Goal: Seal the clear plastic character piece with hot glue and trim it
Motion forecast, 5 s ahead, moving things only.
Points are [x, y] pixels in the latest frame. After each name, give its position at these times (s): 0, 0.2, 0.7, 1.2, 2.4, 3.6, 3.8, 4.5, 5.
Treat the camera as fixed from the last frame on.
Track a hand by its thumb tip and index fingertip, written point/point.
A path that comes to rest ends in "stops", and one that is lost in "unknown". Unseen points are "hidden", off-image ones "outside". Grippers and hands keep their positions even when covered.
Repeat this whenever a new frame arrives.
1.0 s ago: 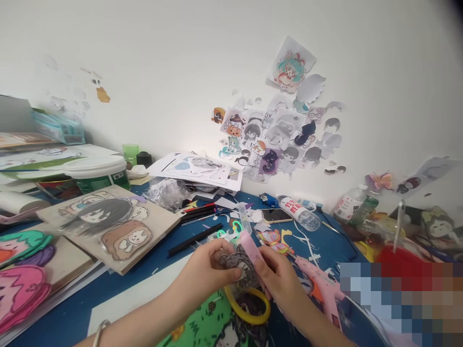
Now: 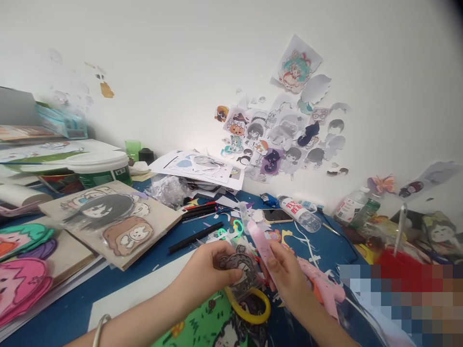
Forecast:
clear plastic character piece: [242, 268] [242, 269] [235, 255] [235, 259] [234, 249] [236, 252] [233, 254] [226, 236] [222, 237]
left hand: [243, 273]/[234, 267] [242, 275]/[232, 269] [242, 255]/[228, 253] [241, 262]/[221, 260] [241, 245]/[220, 248] [242, 249]/[223, 252] [237, 239]/[231, 244] [223, 220]/[217, 222] [222, 219]/[217, 220]
right hand: [267, 252]/[260, 260] [257, 256]/[265, 271] [260, 255]/[265, 270] [256, 257]/[270, 267] [264, 246]/[266, 266] [272, 243]/[264, 256] [271, 242]/[266, 259] [262, 242]/[257, 259] [261, 242]/[263, 260]

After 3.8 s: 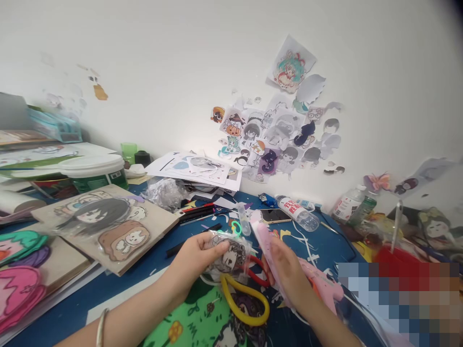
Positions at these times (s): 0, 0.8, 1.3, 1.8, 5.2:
clear plastic character piece: [230, 256] [223, 238] [219, 240] [198, 218] [223, 229]
pink mini heat-sealing iron: [266, 247] [257, 252] [259, 245] [217, 302] [220, 343]
scissors with yellow and red handles: [245, 288] [245, 288] [245, 288] [245, 288] [267, 266]
left hand: [234, 241]/[229, 247] [219, 223]/[213, 224] [218, 222]/[214, 223] [203, 212]/[191, 199] [221, 224]/[219, 219]
right hand: [268, 243]/[263, 260] [260, 244]/[255, 261] [258, 243]/[261, 261] [226, 297]/[227, 299] [255, 258]/[257, 236]

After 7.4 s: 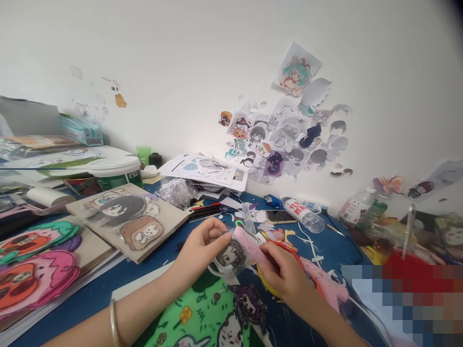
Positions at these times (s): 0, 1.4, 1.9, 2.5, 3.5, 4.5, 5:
clear plastic character piece: [230, 256] [224, 237] [222, 245] [221, 251] [218, 259] stops
pink mini heat-sealing iron: [253, 250] [257, 247] [254, 251] [249, 255] stops
left hand: [235, 232]/[225, 235] [234, 243]/[232, 238] [237, 256]/[237, 247] [237, 267]/[238, 239] [238, 278]/[240, 254] [237, 265]/[239, 249] [237, 261]/[236, 250]
right hand: [260, 263]/[262, 267] [267, 257]/[262, 245] [266, 259]/[259, 251] [262, 262]/[255, 253] [258, 262]/[251, 249] [260, 259]/[252, 250] [252, 266]/[252, 246]

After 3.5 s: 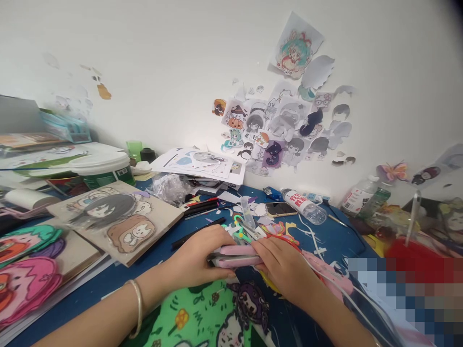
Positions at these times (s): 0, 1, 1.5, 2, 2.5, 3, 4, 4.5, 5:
clear plastic character piece: [214, 258] [213, 253] [215, 255] [238, 230] [231, 235] [239, 247] [243, 257] [240, 254] [244, 257]
pink mini heat-sealing iron: [243, 256] [245, 253] [246, 254] [263, 232] [258, 240] [259, 239] [264, 251] [263, 253] [267, 252]
left hand: [236, 278]/[238, 252] [235, 264]/[237, 246] [235, 260]/[234, 248] [228, 232]/[224, 216] [235, 236]/[238, 233] [244, 249]/[241, 251] [253, 261]/[250, 262] [252, 257]/[243, 258] [254, 261]/[247, 260]
right hand: [258, 260]/[250, 246] [259, 256]/[251, 246] [251, 263]/[251, 242] [264, 244]/[258, 247] [258, 248]/[255, 254] [261, 247]/[258, 259] [263, 250]/[256, 263] [259, 247]/[261, 268] [262, 244]/[262, 267]

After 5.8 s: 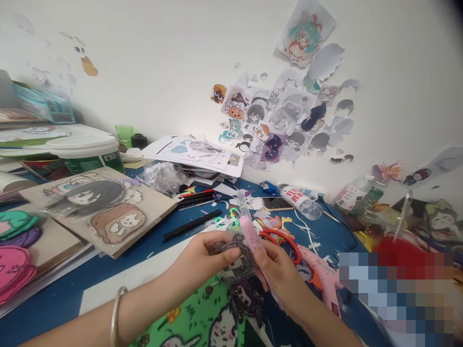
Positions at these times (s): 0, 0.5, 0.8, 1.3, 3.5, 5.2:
pink mini heat-sealing iron: [255, 247] [252, 245] [252, 243] [250, 244] [251, 235] hidden
left hand: [243, 250]/[239, 255] [243, 253]/[241, 254] [242, 250]/[229, 259] [239, 246]/[215, 256] unknown
right hand: [252, 248]/[251, 265] [249, 250]/[255, 265] [249, 252]/[251, 267] [249, 250]/[254, 272] [251, 239]/[247, 248] [297, 216]/[298, 204]

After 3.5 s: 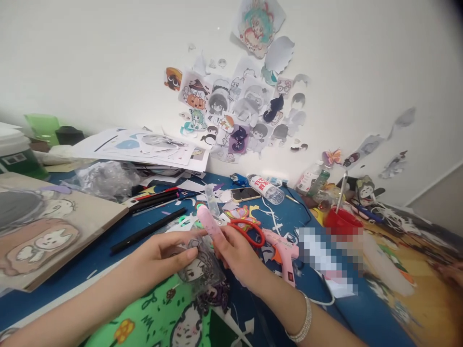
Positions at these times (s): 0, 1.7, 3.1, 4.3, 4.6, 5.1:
pink mini heat-sealing iron: [214, 230] hidden [211, 247] stops
right hand: [213, 235]/[211, 244] [256, 205]/[259, 194] [306, 246]/[312, 240] unknown

